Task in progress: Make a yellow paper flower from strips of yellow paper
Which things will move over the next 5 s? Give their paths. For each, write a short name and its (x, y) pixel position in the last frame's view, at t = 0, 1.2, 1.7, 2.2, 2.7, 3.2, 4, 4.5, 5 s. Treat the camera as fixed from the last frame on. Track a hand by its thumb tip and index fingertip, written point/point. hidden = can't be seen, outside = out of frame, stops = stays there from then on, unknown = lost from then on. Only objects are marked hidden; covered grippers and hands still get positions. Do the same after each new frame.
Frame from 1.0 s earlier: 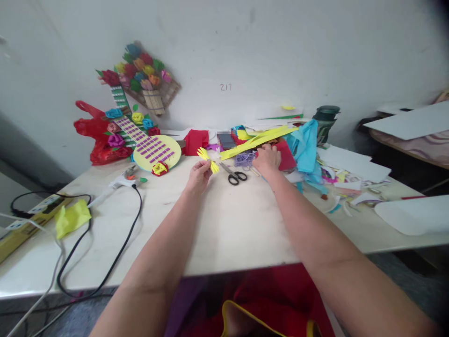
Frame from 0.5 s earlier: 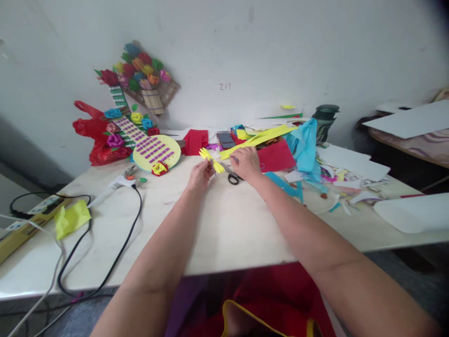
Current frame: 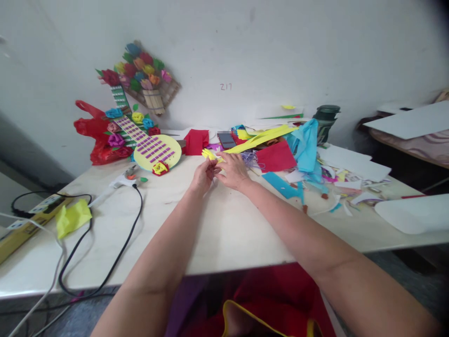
folded yellow paper bundle: (213, 157) (212, 162) (215, 166) (220, 168) (221, 167) stops
left hand: (209, 157)/(215, 162) (215, 166)/(209, 165) (218, 171)/(212, 166) (221, 174)/(216, 167) (218, 173)/(217, 168) (218, 171)/(217, 168) stops
right hand: (217, 174)/(215, 169) (259, 150)/(257, 149) (230, 166)/(229, 167) (227, 170)/(224, 167) (229, 168)/(225, 159) (230, 168)/(226, 163) (229, 168)/(228, 162) (228, 169)/(226, 164) (228, 169)/(227, 167)

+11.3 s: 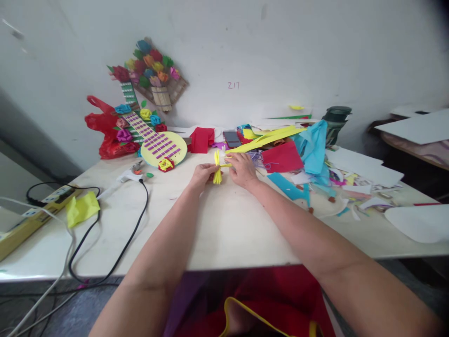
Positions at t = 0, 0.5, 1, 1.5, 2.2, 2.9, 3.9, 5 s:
folded yellow paper bundle: (217, 168) (216, 167) (218, 166) (219, 167) (224, 163) stops
left hand: (222, 166)/(221, 168) (219, 166)/(216, 167) (221, 167)/(218, 168) (222, 167)/(219, 168) (227, 176)/(226, 164) (227, 175)/(228, 166) (226, 170)/(227, 162) (224, 173)/(227, 170)
right hand: (231, 169)/(224, 161) (223, 175)/(221, 170) (227, 175)/(223, 169) (227, 174)/(224, 171) (231, 169)/(227, 167) (231, 170)/(228, 167) (232, 166)/(229, 163) (235, 167)/(230, 166)

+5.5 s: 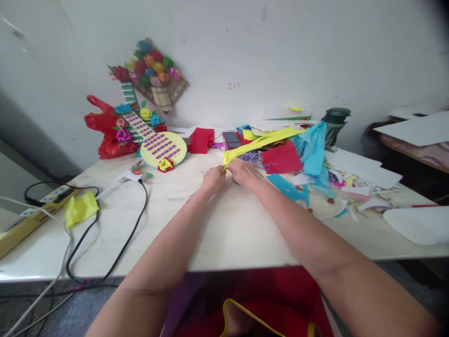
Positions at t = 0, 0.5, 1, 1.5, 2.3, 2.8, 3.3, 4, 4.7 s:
right hand: (231, 168)/(229, 170) (229, 170)/(230, 166) (229, 170)/(229, 161) (230, 171)/(230, 169) (230, 170)/(230, 170) (232, 172)/(229, 171) (233, 172)/(230, 174) (229, 171)/(229, 172) (230, 173)/(231, 176)

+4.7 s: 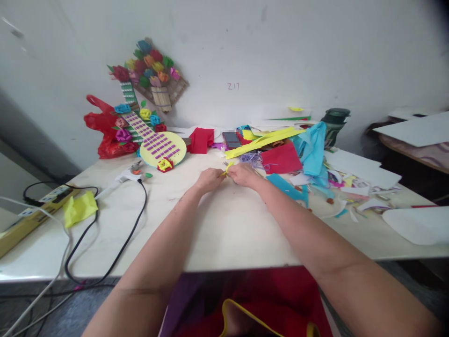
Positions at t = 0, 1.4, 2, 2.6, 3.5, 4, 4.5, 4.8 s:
left hand: (224, 175)/(223, 181) (225, 176)/(224, 174) (225, 177)/(226, 169) (224, 177)/(225, 171) (223, 174)/(225, 177) (222, 171)/(223, 173) stops
right hand: (230, 174)/(230, 176) (230, 172)/(230, 172) (232, 170)/(230, 168) (231, 171)/(229, 169) (231, 172)/(228, 172) (231, 169)/(227, 163) (225, 174)/(226, 169) (230, 170)/(229, 170)

